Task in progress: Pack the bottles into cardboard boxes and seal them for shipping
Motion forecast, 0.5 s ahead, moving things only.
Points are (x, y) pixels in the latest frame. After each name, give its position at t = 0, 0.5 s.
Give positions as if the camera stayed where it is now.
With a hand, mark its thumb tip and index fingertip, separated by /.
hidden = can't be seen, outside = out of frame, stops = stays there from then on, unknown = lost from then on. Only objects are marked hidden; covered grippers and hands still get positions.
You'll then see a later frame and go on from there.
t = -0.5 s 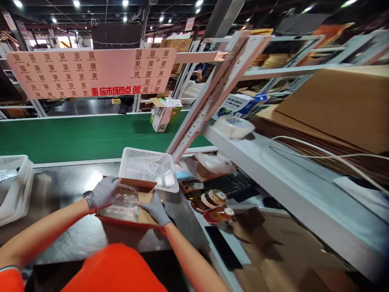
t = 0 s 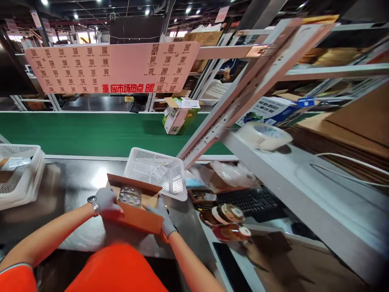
left hand: (123, 215)/(115, 204) (122, 207)/(108, 183)

